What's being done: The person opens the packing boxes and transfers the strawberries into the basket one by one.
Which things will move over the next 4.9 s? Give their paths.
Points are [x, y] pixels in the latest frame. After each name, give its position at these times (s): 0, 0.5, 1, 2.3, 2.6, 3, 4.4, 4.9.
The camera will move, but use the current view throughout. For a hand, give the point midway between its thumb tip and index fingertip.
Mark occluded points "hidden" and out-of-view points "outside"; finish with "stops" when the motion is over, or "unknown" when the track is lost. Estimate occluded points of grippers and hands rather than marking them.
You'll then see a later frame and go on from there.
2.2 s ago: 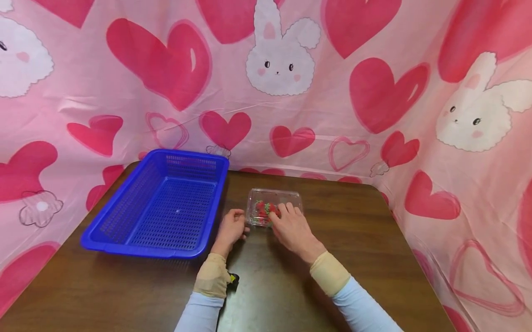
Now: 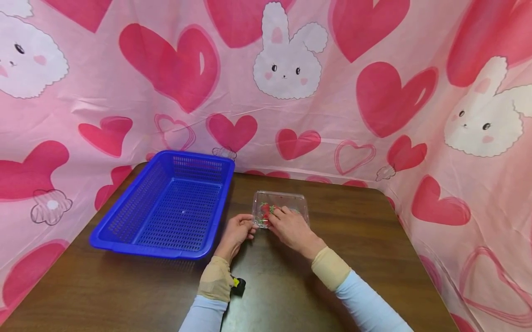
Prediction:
right hand: [269, 226] [270, 226] [273, 226] [272, 223] [272, 222] [272, 220] [278, 199] [282, 185]

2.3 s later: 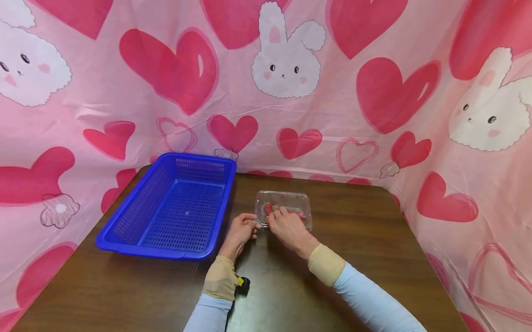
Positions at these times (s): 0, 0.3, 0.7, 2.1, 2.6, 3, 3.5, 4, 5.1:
right hand: [274, 223] [274, 221] [274, 220] [279, 199] [283, 184] [286, 178] [286, 173] [291, 172] [295, 180]

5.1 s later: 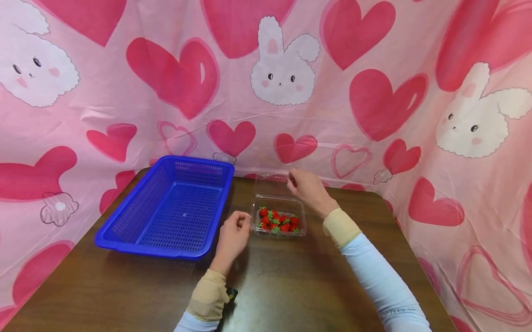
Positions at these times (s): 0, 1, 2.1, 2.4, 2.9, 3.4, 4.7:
red strawberry: [263, 213] [263, 213] [263, 212] [263, 212] [264, 211] hidden [216, 172]
left hand: [248, 220] [163, 195] [119, 210] stops
right hand: [291, 182] [276, 200] [261, 212] [262, 214] [264, 212] [264, 208] [215, 175]

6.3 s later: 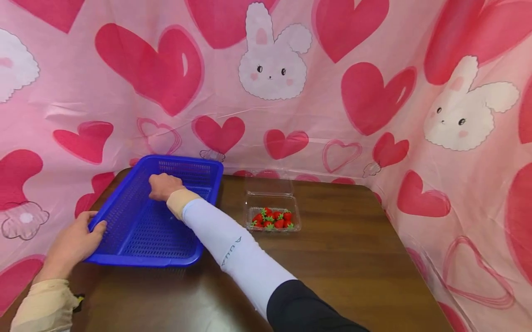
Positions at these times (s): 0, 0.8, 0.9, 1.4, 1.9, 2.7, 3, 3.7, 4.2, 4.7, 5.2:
red strawberry: [268, 212] [268, 212] [268, 212] [268, 212] [268, 212] [268, 212] [268, 212] [268, 214] [265, 200] [246, 171] [216, 165]
right hand: [149, 194] [154, 191] [155, 183] [170, 150] [219, 149] [261, 206] [262, 213] [264, 217] [264, 205] [242, 177] [213, 170]

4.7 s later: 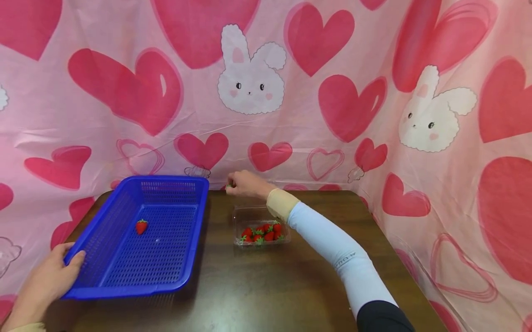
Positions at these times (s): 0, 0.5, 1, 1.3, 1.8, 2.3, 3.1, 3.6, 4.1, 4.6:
red strawberry: [230, 184] [199, 180] [172, 183] [158, 189] hidden hidden [152, 227] stops
right hand: [228, 190] [197, 186] [170, 192] [155, 197] [140, 212] [141, 222] [134, 211] [138, 191] [177, 169] [221, 171]

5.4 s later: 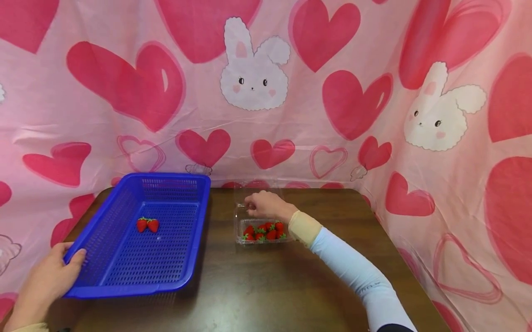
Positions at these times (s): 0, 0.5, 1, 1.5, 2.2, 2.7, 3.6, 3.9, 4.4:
red strawberry: [249, 230] [249, 230] [249, 228] [246, 214] [227, 198] [202, 193] [160, 192] [142, 199] hidden
right hand: [247, 212] [246, 230] [247, 232] [246, 218] [225, 201] [201, 197] [159, 197] [142, 204] [120, 227]

